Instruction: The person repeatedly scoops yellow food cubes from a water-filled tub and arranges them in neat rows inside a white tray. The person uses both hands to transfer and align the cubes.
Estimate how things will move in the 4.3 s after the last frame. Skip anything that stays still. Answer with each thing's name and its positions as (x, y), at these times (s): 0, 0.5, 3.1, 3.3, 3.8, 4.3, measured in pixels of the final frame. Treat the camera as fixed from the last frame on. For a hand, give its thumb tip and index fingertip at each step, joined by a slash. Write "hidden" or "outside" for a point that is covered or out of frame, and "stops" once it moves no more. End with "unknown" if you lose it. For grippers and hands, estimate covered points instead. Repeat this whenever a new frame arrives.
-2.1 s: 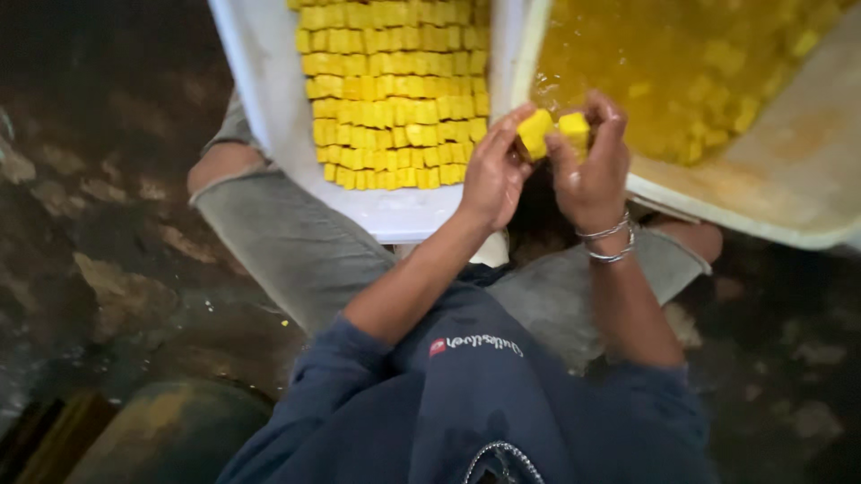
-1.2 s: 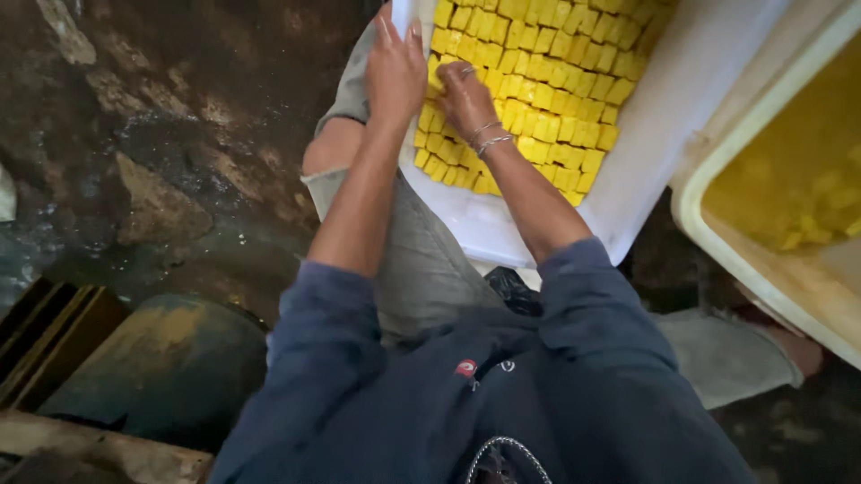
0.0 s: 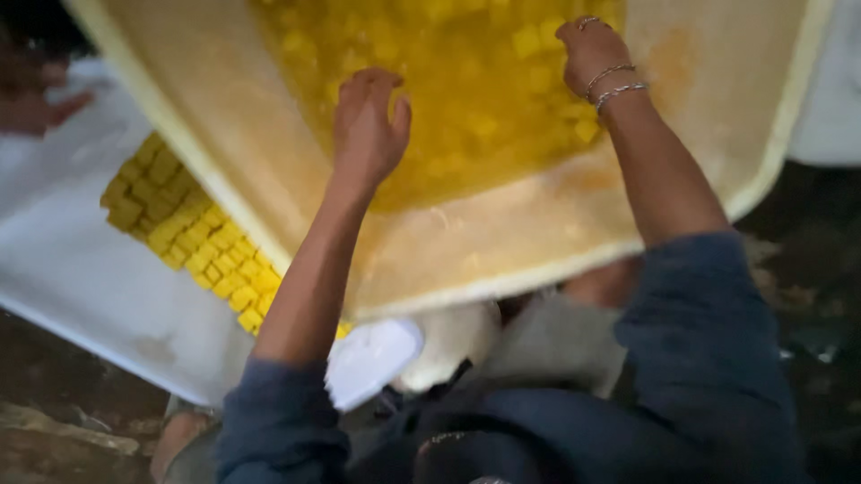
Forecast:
handful of yellow cubes: hidden hidden (360, 215) (226, 322) (290, 257) (301, 239)
handful of yellow cubes: hidden (550, 6) (566, 125) (347, 306) (325, 207) (334, 198)
left hand: (397, 105)/(389, 83) outside (256, 217)/(333, 195) (164, 346)/(208, 297) (266, 264)/(286, 242) (277, 243)/(294, 223)
right hand: (579, 57)/(563, 34) (552, 35)/(562, 3) (497, 145)/(511, 80) (370, 327)/(346, 267) (335, 213)/(329, 206) (325, 200)/(335, 187)

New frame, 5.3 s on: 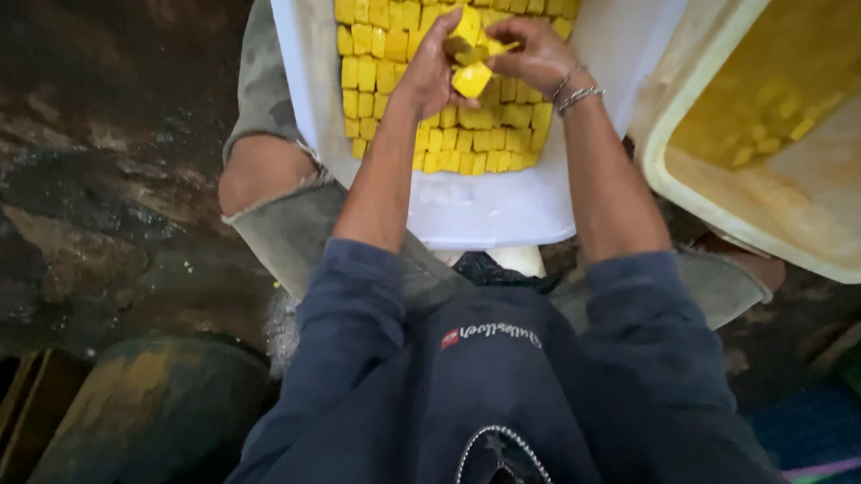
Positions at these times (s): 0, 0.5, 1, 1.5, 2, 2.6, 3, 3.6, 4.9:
handful of yellow cubes: (472, 51) (471, 17) (460, 24) (470, 27) (457, 26) (455, 33) (457, 33) (461, 40) (455, 46)
handful of yellow cubes: (538, 40) (544, 33) (532, 33) (535, 37) (531, 31) (530, 37) (534, 33) (537, 34) (560, 52)
left hand: (457, 7)/(485, 25) (482, 14)/(466, 9) (494, 42)/(474, 10) (492, 58)/(479, 18) (470, 54)/(478, 18) (473, 58)/(479, 30) (482, 63)/(478, 39) (494, 61)/(476, 38) (454, 73)/(449, 35)
right hand: (495, 55)/(492, 26) (503, 53)/(512, 25) (497, 62)/(508, 46) (501, 68)/(498, 37) (487, 69)/(492, 33) (505, 67)/(502, 36) (493, 73)/(500, 38) (500, 70)/(509, 42) (511, 87)/(509, 36)

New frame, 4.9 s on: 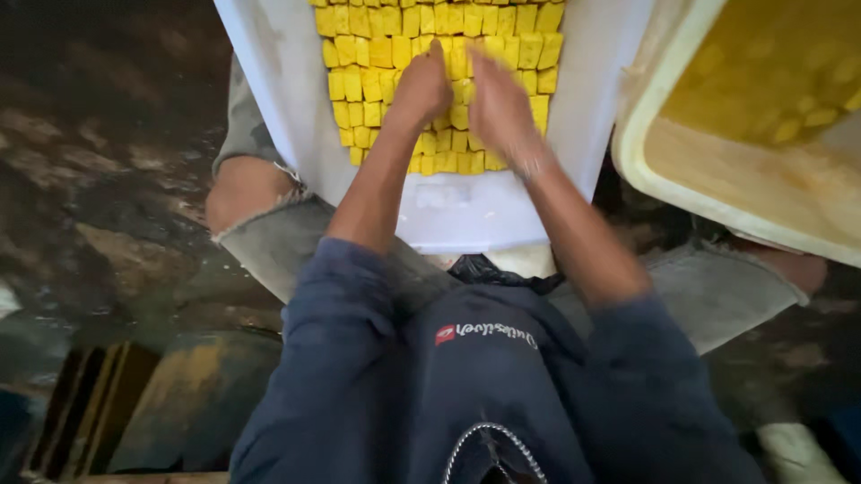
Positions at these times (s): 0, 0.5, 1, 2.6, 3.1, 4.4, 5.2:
handful of yellow cubes: hidden hidden hidden outside hidden (604, 234) (549, 201)
left hand: (439, 80)/(432, 44) outside (641, 74)/(634, 70) outside outside (559, 205)/(589, 214) (495, 184)/(541, 183)
right hand: (481, 91)/(471, 43) outside (708, 67)/(711, 52) outside outside (611, 247)/(671, 233) (572, 216)/(624, 180)

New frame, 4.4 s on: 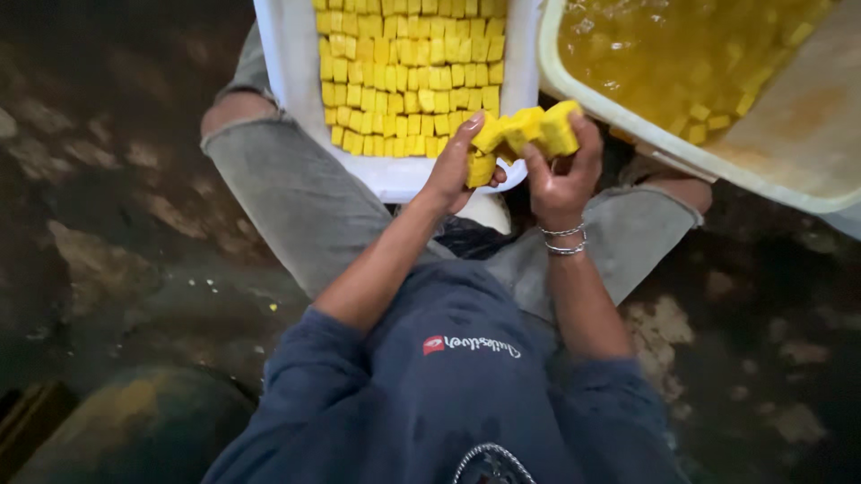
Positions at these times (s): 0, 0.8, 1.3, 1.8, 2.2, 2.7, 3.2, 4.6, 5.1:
handful of yellow cubes: (522, 134) (470, 106) (433, 87) (406, 60) (251, 2) outside outside outside (302, 37)
left hand: (480, 109)/(512, 130) (422, 93)/(465, 97) (398, 86)/(436, 75) (383, 66)/(402, 72) outside outside outside outside outside
right hand: (527, 144)/(574, 111) (488, 110)/(531, 72) (428, 101)/(462, 67) (408, 60)/(436, 19) (343, 30)/(324, 16) (349, 38)/(333, 15) outside outside (321, 43)/(289, 25)

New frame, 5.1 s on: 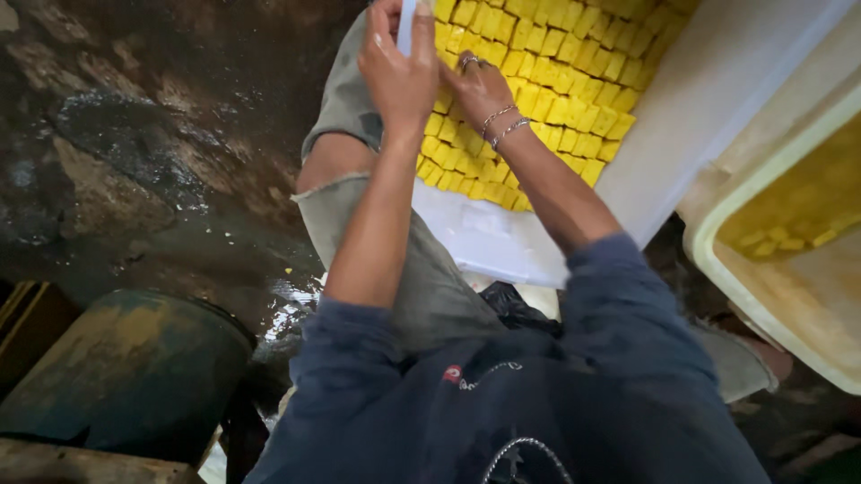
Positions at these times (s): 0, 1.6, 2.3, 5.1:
left hand: (426, 5)/(412, 3) (440, 9)/(411, 4) (422, 20)/(411, 29) (732, 147)/(752, 104)

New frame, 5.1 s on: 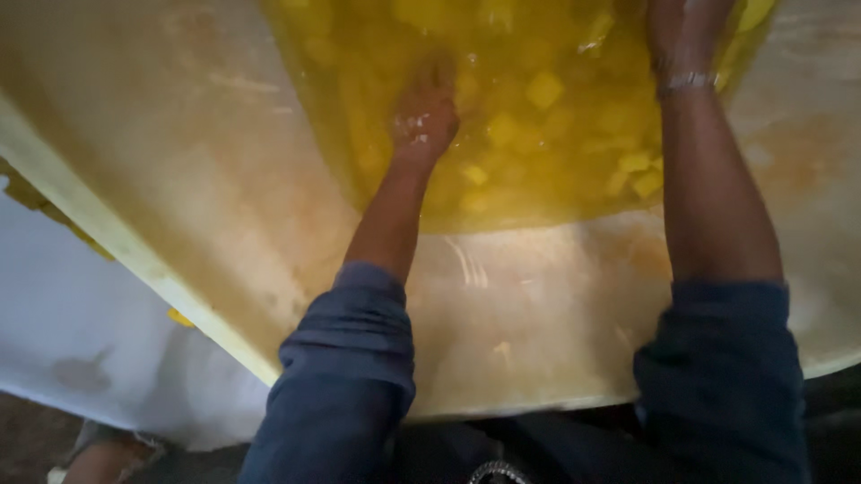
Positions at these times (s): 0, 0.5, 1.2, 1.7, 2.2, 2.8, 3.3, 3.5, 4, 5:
handful of yellow cubes: hidden hidden hidden hidden (522, 91) (477, 361) outside (235, 423) (254, 349) (261, 350)
left hand: (473, 110)/(440, 62) (512, 85)/(486, 55) (461, 48)/(439, 51) (463, 56)/(445, 63) (501, 74)/(507, 75) (430, 340)/(490, 290) (315, 464)/(342, 435) (219, 410)/(249, 377) (222, 336)/(236, 317) (222, 329)/(262, 299)

